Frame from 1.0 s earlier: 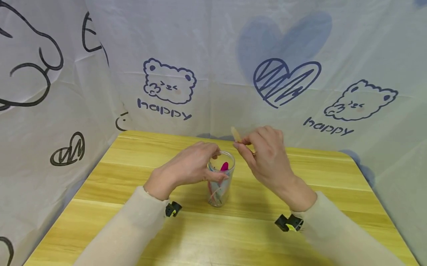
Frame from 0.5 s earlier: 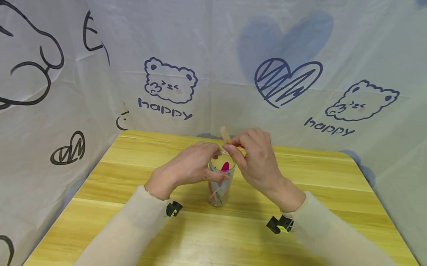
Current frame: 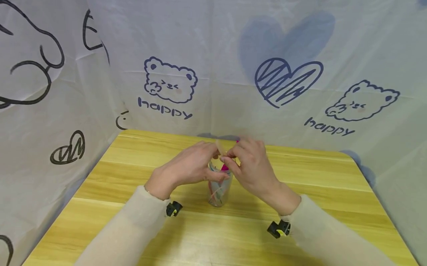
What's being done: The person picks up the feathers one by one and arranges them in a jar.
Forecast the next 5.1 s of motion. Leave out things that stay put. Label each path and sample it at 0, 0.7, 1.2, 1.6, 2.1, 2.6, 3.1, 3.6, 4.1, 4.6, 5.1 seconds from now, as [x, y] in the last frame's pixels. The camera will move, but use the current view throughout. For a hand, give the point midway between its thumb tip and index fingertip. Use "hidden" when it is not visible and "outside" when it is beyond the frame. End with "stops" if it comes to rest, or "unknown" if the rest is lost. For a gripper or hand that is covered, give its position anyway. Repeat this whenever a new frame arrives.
pale yellow feather: [220, 149] [219, 158] hidden hidden hidden hidden hidden hidden hidden hidden hidden
magenta feather: [238, 140] [238, 140] [238, 140] [238, 140] [238, 140] [238, 140] [238, 140] [245, 148] [247, 146] [252, 150] [253, 164]
right hand: [223, 159] [222, 161] [222, 160] [229, 155] [250, 143] [258, 149] [252, 154] [244, 154] [243, 157] [248, 161] [251, 176]

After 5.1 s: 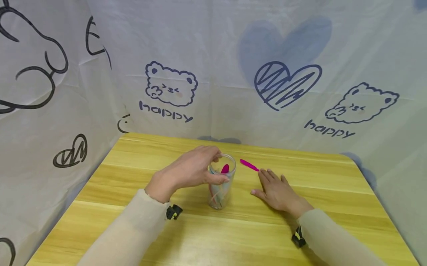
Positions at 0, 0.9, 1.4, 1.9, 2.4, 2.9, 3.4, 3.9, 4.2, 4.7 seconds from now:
magenta feather: [250, 166] [257, 177] [256, 178] [253, 180] [258, 177] [260, 176] [260, 165] hidden hidden [231, 143]
right hand: [252, 178] [259, 181] [256, 180] [254, 181] [257, 178] [260, 175] [260, 165] [257, 153] [247, 148] [228, 150]

